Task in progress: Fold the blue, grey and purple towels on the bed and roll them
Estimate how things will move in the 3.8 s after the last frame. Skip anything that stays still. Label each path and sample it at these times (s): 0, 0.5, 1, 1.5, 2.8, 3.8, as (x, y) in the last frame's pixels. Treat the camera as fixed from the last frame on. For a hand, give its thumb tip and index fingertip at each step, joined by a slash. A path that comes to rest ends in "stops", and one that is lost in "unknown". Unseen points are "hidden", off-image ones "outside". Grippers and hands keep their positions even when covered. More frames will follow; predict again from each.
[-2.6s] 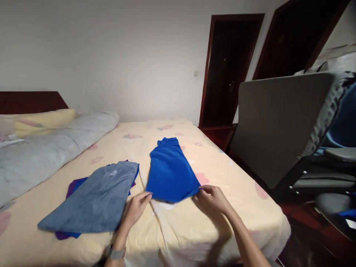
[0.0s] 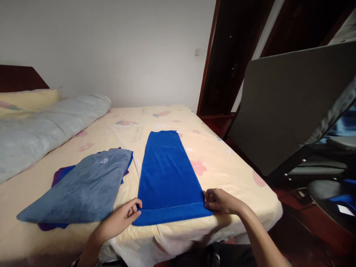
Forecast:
bright blue towel: (169, 178) (169, 178) (169, 178) (168, 177) (168, 170) (167, 171)
left hand: (141, 212)/(142, 209) (143, 213)/(139, 216) (142, 206)/(139, 207) (139, 226)/(145, 221) (140, 196)/(141, 190) (149, 210)/(155, 207)
right hand: (207, 207)/(208, 203) (205, 205)/(207, 204) (204, 203)/(207, 201) (201, 219)/(193, 209) (201, 189)/(199, 187) (193, 206)/(184, 200)

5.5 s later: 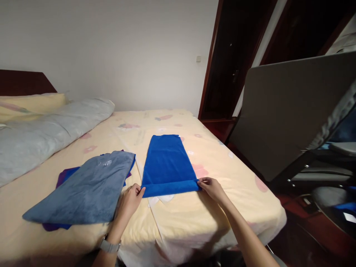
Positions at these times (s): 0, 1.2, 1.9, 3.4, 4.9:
right hand: (198, 181)/(198, 183) (205, 186)/(203, 185) (187, 196)/(182, 193) (191, 204)/(190, 183) (198, 176)/(199, 176)

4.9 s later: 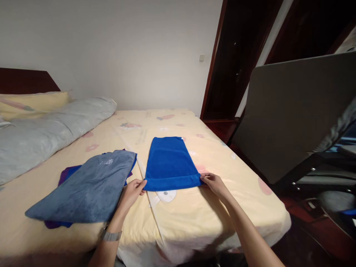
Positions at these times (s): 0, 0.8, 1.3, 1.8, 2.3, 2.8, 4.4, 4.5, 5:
bright blue towel: (170, 165) (172, 171) (173, 171) (173, 173) (173, 174) (173, 175) (173, 174) stops
left hand: (148, 181)/(145, 186) (148, 192)/(143, 194) unknown
right hand: (200, 177)/(201, 177) (203, 187)/(205, 185) (206, 182)/(208, 182) (206, 183)/(206, 186) (207, 186)/(206, 186) (208, 188)/(207, 188) (193, 201)/(190, 185) (197, 204)/(192, 185) (207, 191)/(200, 183)

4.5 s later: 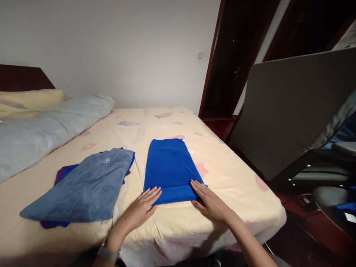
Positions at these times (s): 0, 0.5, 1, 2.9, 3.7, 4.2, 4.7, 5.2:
bright blue towel: (171, 172) (171, 171) (171, 164) (172, 173) (173, 174) stops
left hand: (155, 206)/(164, 191) (143, 197)/(150, 193) (146, 181)/(145, 187) (148, 192)/(144, 193) unknown
right hand: (195, 201)/(190, 183) (206, 188)/(199, 181) (201, 172)/(200, 173) (205, 183)/(207, 183) (205, 182)/(209, 185) (206, 181)/(209, 185) (209, 185)/(211, 187) (209, 188)/(210, 189)

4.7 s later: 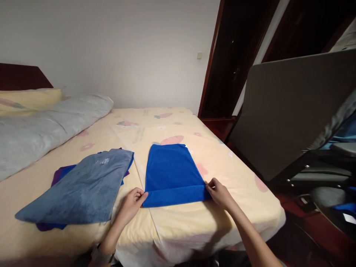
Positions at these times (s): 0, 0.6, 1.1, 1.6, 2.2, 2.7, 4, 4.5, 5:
bright blue towel: (173, 177) (173, 178) (174, 175) (173, 176) (171, 168) (171, 168) (173, 176) (173, 178) (174, 176)
left hand: (150, 193)/(144, 197) (148, 196)/(143, 200) (157, 200)/(162, 189) (152, 209)/(160, 193) (144, 184)/(145, 181) (148, 181)/(146, 187) (147, 192)/(144, 190) (147, 199)/(148, 199) (167, 205)/(174, 190)
right hand: (208, 186)/(210, 188) (209, 189)/(210, 190) (184, 197)/(179, 184) (196, 203)/(189, 184) (205, 177)/(202, 173) (202, 174)/(199, 174) (206, 185)/(205, 180) (209, 189)/(206, 183) (177, 204)/(172, 187)

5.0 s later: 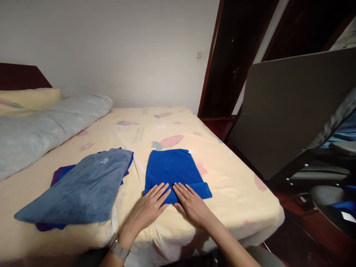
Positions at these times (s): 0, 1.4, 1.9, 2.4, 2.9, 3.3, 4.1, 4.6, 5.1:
bright blue towel: (174, 176) (171, 168) (172, 169) (175, 184) (176, 180) (175, 182) (174, 173) (174, 173) (178, 179)
right hand: (176, 204)/(172, 187) (199, 171)/(198, 172) (200, 171)/(200, 170) (208, 186)/(208, 183) (177, 206)/(171, 189) (201, 200)/(195, 183) (204, 169)/(201, 171) (201, 170)/(200, 169) (208, 176)/(206, 172)

